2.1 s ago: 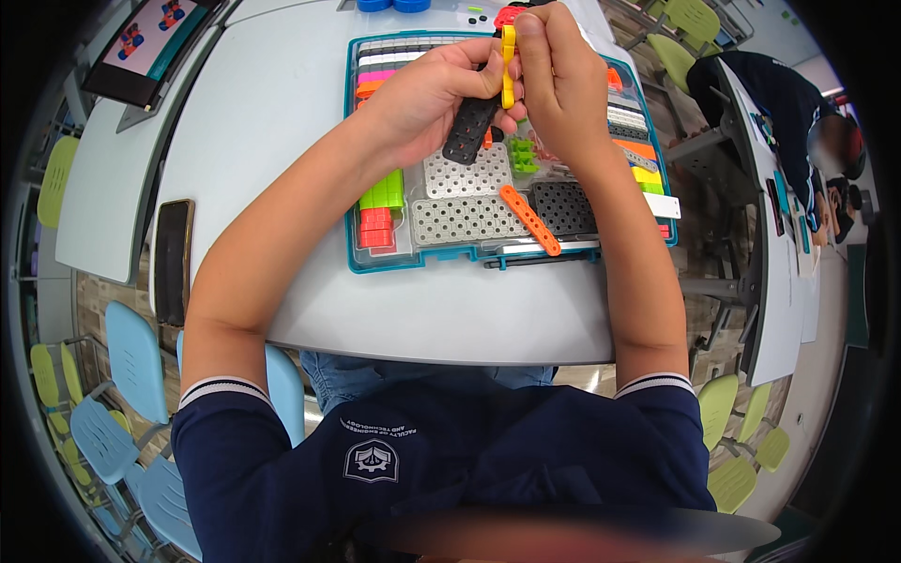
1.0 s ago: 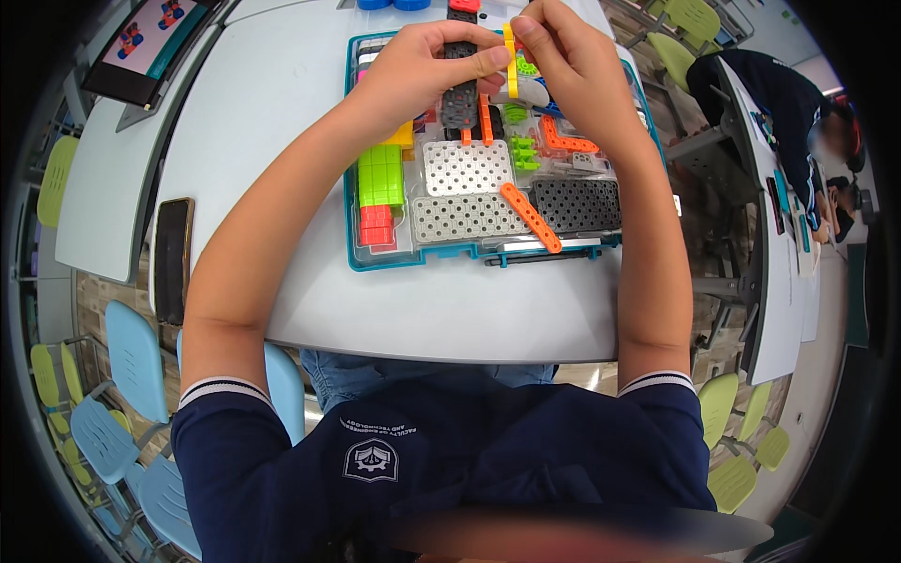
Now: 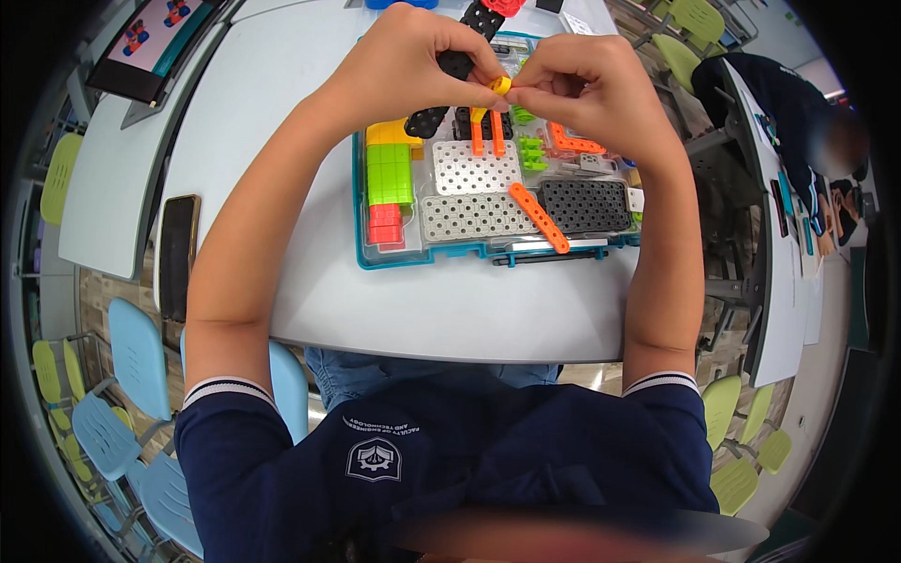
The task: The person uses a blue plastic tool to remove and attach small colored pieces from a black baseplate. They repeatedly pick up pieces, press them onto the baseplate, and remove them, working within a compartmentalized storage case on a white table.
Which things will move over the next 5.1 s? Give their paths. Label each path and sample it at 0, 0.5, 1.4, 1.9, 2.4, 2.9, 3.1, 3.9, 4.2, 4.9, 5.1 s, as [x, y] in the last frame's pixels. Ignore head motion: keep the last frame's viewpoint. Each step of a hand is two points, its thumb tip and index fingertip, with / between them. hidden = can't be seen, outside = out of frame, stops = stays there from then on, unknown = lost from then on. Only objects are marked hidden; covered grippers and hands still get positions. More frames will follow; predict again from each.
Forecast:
black perforated baseplate with red end: [453, 68] [426, 57] [411, 51] [413, 52] [416, 52] [426, 52] [428, 52] [433, 47] stops
yellow curved beam: [493, 94] [473, 70] [459, 55] [462, 57] [465, 57] [476, 50] [479, 52] [473, 48] [467, 54] [456, 42] [463, 48]
blue and gray plastic tool: [548, 96] [553, 96] [551, 42] [544, 42] [532, 31] [542, 17] [544, 20] [556, 33] [548, 33] [562, 28] [557, 25]
left hand: [486, 101]/[486, 84] [465, 73]/[458, 59] [454, 57]/[445, 45] [459, 61]/[448, 48] [461, 56]/[450, 42] [474, 52]/[461, 38] [469, 49]/[459, 38] [472, 48]/[467, 32] [473, 48]/[468, 33] [461, 34]/[458, 25] [472, 40]/[466, 29]
right hand: [521, 100]/[526, 87] [573, 120]/[576, 82] [574, 70]/[584, 54] [563, 76]/[568, 54] [566, 51]/[547, 8] [583, 45]/outside [602, 47]/outside [603, 56]/[568, 17] [592, 57]/[562, 21] [594, 62]/[578, 16] [545, 50]/[561, 29]

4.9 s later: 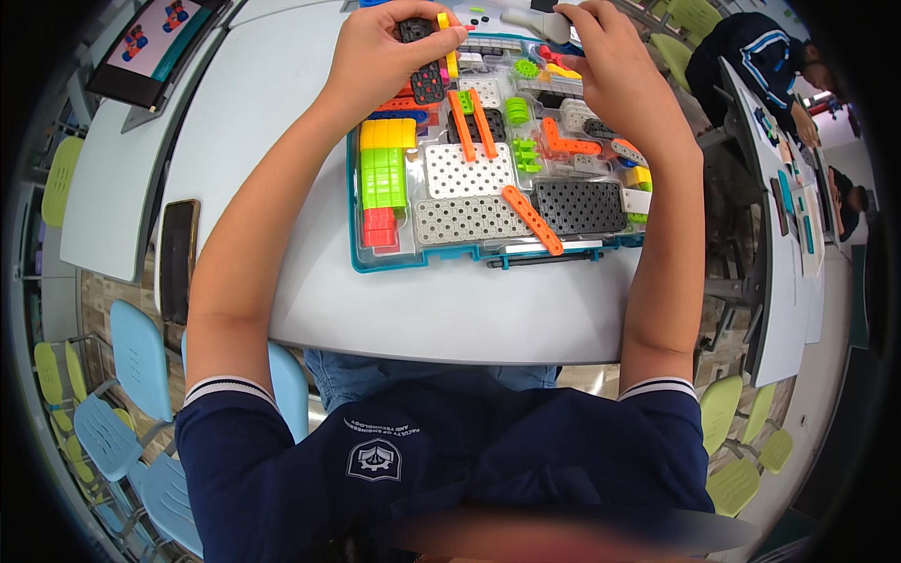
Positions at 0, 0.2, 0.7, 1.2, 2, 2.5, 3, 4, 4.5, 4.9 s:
black perforated baseplate with red end: [420, 45] [425, 48] [437, 50] [436, 48] [434, 50] [436, 49] [433, 48] [433, 47] [383, 18] [429, 56]
yellow curved beam: [449, 45] [456, 51] [468, 59] [465, 59] [468, 57] [473, 56] [471, 54] [475, 50] [424, 23] [466, 67]
blue and gray plastic tool: [555, 28] [550, 26] [543, 39] [528, 30] [554, 15] [528, 54] [529, 56] [537, 51] [673, 44] [564, 17]
left hand: [454, 37]/[451, 27] [465, 43]/[460, 32] [476, 56]/[470, 43] [476, 53]/[468, 43] [477, 57]/[476, 44] [476, 61]/[474, 39] [472, 58]/[470, 36] [476, 56]/[472, 31] [430, 9]/outside [473, 70]/[470, 54]
right hand: [587, 62]/[570, 16] [538, 51]/[555, 30] [500, 49]/[513, 58] [484, 47]/[488, 37] [538, 34]/[539, 20] [532, 66]/[529, 37] [542, 69]/[538, 42] [544, 70]/[543, 53] [645, 37]/[663, 31] [582, 29]/[587, 23]

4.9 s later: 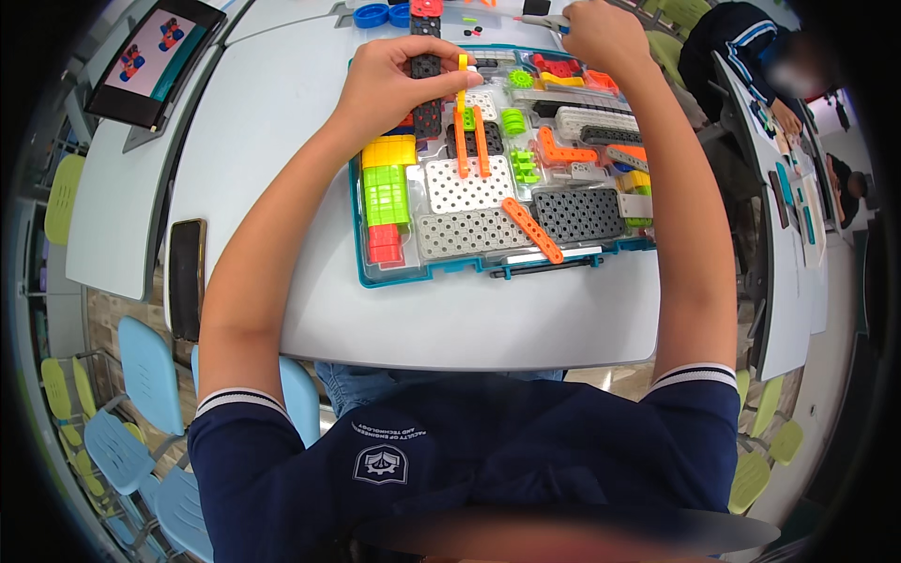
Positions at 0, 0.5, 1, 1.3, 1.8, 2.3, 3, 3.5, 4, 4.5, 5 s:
black perforated baseplate with red end: [425, 70] [428, 69] [426, 66] [405, 49] [411, 50] [413, 52] [418, 53] [418, 58] stops
yellow curved beam: [462, 80] [459, 79] [457, 77] [430, 52] [428, 45] [425, 43] [435, 49] [438, 56] [527, 43] [570, 76] [562, 78]
blue and gray plastic tool: [556, 23] [505, 14] [507, 8] [503, 11] [500, 27] [507, 26] [492, 15] [481, 16] [585, 19] [612, 61] [601, 72]
left hand: [469, 83]/[465, 66] [468, 82]/[462, 67] [468, 78]/[462, 64] [445, 46]/[432, 35] [443, 40]/[436, 39] [440, 41]/[433, 42] [454, 48]/[447, 45] [457, 59]/[450, 50] [453, 60]/[449, 53] unknown
right hand: [574, 34]/[579, 27] [515, 4]/outside [517, 1]/outside [519, 10]/[518, 1] [517, 42]/[511, 21] [521, 42]/[517, 24] [499, 33]/[494, 17] [453, 39]/[455, 26] [569, 39]/[573, 32] [601, 69]/[596, 42] [609, 81]/[587, 50]

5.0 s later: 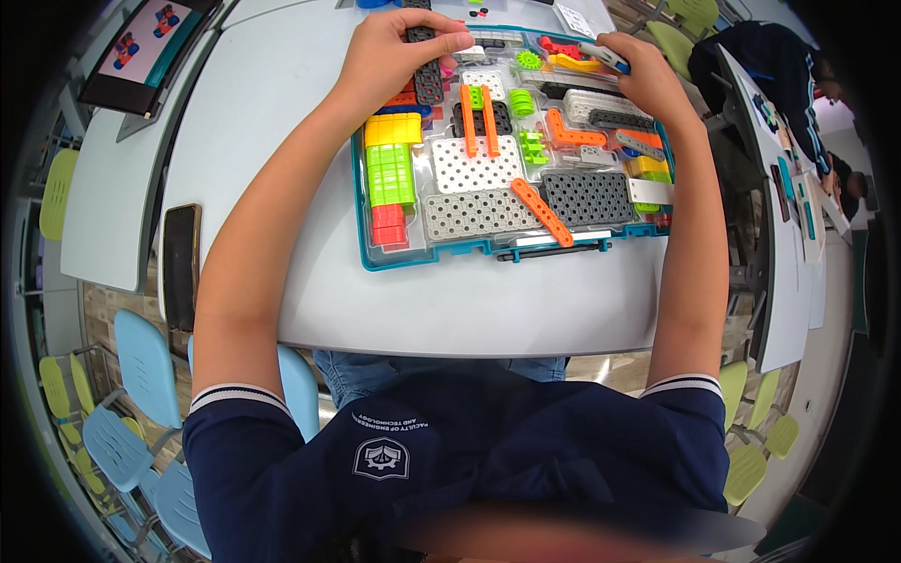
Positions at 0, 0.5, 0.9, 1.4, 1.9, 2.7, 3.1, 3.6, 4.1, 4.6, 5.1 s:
blue and gray plastic tool: [608, 58] [602, 53] [589, 53] [586, 31] [721, 171] [691, 228] [690, 209] [652, 140] [644, 92] [652, 128] [585, 122]
white flat beam: [652, 191] [652, 191] [652, 191] [652, 191] [652, 191] [652, 191] [652, 187] [599, 122] [550, 101] stops
short gray beam: [639, 145] [639, 145] [639, 145] [639, 145] [639, 145] [639, 145] [639, 145] [639, 145] [639, 145] [632, 136] [574, 143]
small red block: hidden hidden hidden [589, 43] [683, 161] [676, 213] [668, 215] stops
right hand: [616, 67]/[594, 35] [613, 63]/[593, 34] [604, 60]/[581, 33] [591, 50]/[583, 27] [689, 161]/[695, 151] [696, 236]/[690, 203] [681, 208]/[676, 181] [646, 146]/[638, 113] [637, 111]/[637, 93] [639, 135]/[639, 116] [583, 133]/[581, 107]

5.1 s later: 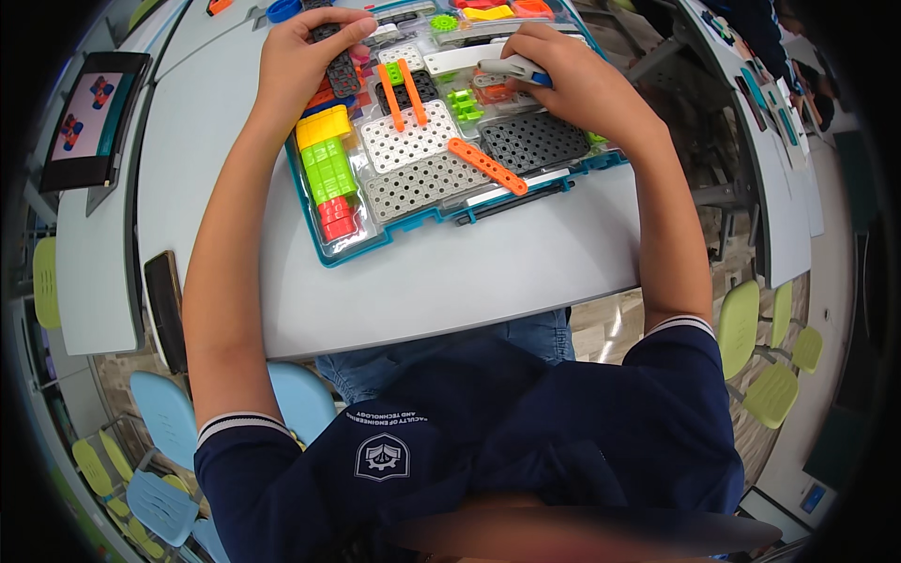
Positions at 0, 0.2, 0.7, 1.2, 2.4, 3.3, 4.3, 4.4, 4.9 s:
black perforated baseplate with red end: [329, 39] [331, 40] [335, 49] [335, 47] [274, 46] [260, 62] stops
blue and gray plastic tool: [520, 69] [535, 54] [494, 151] [592, 29] [584, 14] [323, 64] [337, 84] [338, 87] [333, 97]
orange straight beam: [487, 166] [487, 166] [488, 167] [547, 21] [549, 41] [321, 84] stops
left hand: [363, 28]/[363, 21] [364, 28]/[364, 21] [364, 28]/[364, 20] [365, 28]/[366, 19] [270, 0]/outside [245, 26]/[251, 24] unknown
right hand: [521, 80]/[510, 55] [517, 63]/[515, 35] [485, 168]/[496, 134] [568, 46]/[573, 30] [549, 39]/[547, 26] [352, 62]/[344, 62] [365, 80]/[348, 68] [366, 82]/[349, 69] [353, 80]/[341, 75]

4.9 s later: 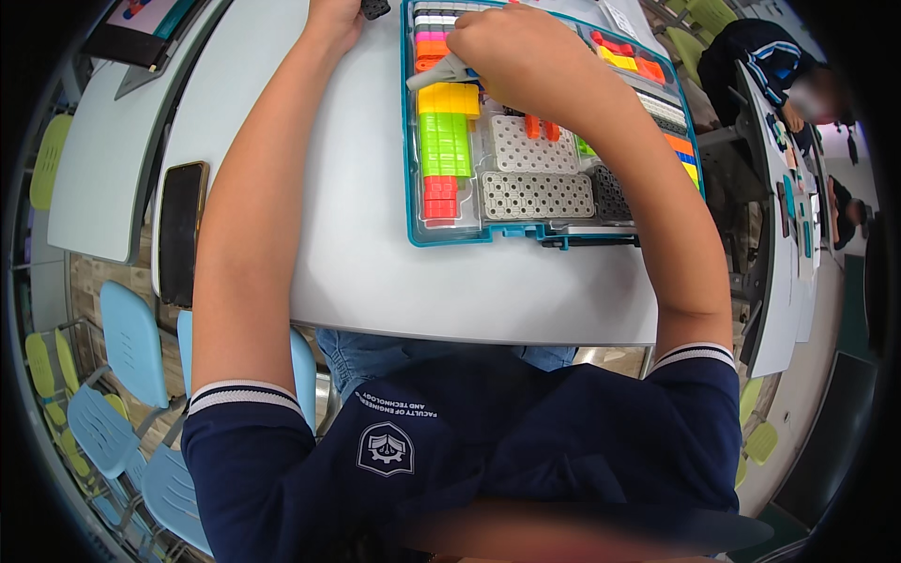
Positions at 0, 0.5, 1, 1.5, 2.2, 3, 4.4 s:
black perforated baseplate with red end: [374, 7] [374, 6] [374, 6] [375, 8] [375, 8] [373, 7] [508, 2]
blue and gray plastic tool: [448, 70] [442, 74] [460, 29] [455, 60] [461, 49] [447, 66] [597, 33]
orange twin-beam assembly with green connector: [542, 124] [542, 124] [542, 124] [542, 124] [542, 124] [542, 124] outside
left hand: outside outside outside outside outside outside [558, 2]/[559, 4]
right hand: [475, 63]/[466, 53] [470, 69]/[465, 62] [488, 46]/[487, 34] [481, 69]/[471, 52] [488, 61]/[478, 48] [482, 82]/[467, 63] [579, 41]/[615, 33]

